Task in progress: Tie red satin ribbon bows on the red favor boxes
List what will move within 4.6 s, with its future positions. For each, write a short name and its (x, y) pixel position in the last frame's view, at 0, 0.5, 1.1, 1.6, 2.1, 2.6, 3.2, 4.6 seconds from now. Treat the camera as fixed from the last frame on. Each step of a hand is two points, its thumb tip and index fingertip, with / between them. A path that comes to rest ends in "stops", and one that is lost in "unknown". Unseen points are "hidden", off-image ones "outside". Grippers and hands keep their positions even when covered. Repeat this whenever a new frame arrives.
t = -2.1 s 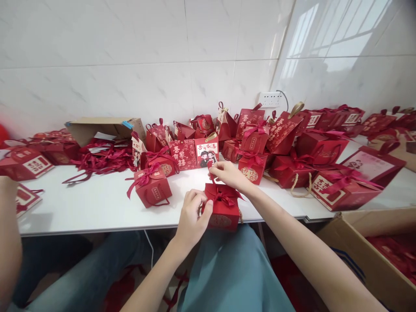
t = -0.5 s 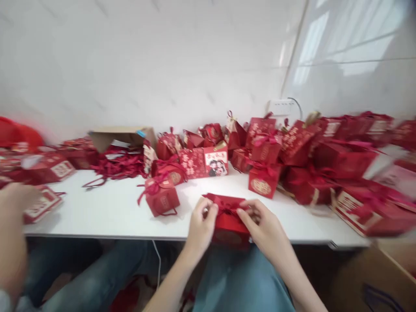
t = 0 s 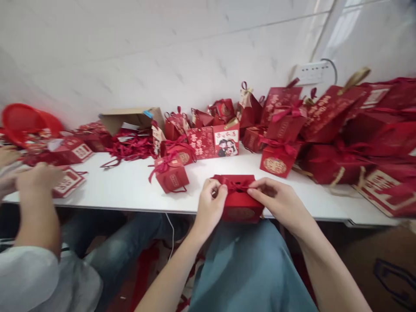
red favor box with satin bow and gold cord handle: (237, 198) (241, 198) (242, 198) (243, 198) (240, 202) (242, 200) (240, 200) (229, 205)
left hand: (224, 186)/(221, 196) (224, 183)/(220, 193) (223, 185)/(217, 195) (223, 184)/(221, 194) (223, 187)/(218, 195) (222, 189)/(220, 197) (221, 187)/(216, 197) (213, 190)/(207, 202)
right hand: (247, 191)/(247, 192) (252, 183)/(254, 182) (261, 182)/(268, 187) (256, 183)/(268, 204) (253, 194)/(266, 209) (259, 185)/(265, 201) (251, 192)/(266, 210) (241, 192)/(256, 209)

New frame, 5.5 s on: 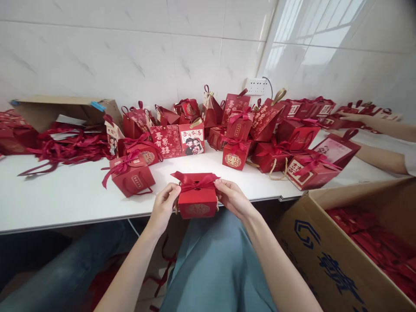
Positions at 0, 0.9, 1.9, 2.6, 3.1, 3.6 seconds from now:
red favor box with satin bow and gold cord handle: (198, 196) (189, 191) (195, 190) (208, 201) stops
left hand: (179, 187)/(176, 198) (171, 185)/(170, 181) (182, 182)/(182, 186) (178, 228)/(174, 233) (189, 197)/(195, 194) (194, 196)/(190, 199)
right hand: (216, 182)/(218, 191) (228, 180)/(226, 192) (197, 207)/(212, 168) (211, 221)/(225, 179) (212, 225)/(223, 181) (212, 225)/(222, 181)

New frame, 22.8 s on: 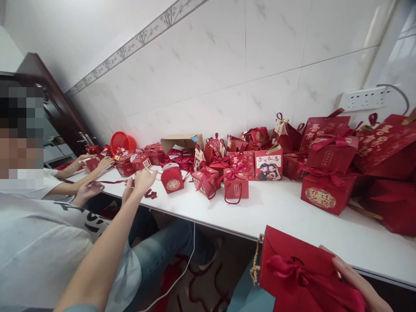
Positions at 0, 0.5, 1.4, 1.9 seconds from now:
red favor box with satin bow and gold cord handle: hidden hidden (287, 264) (275, 228)

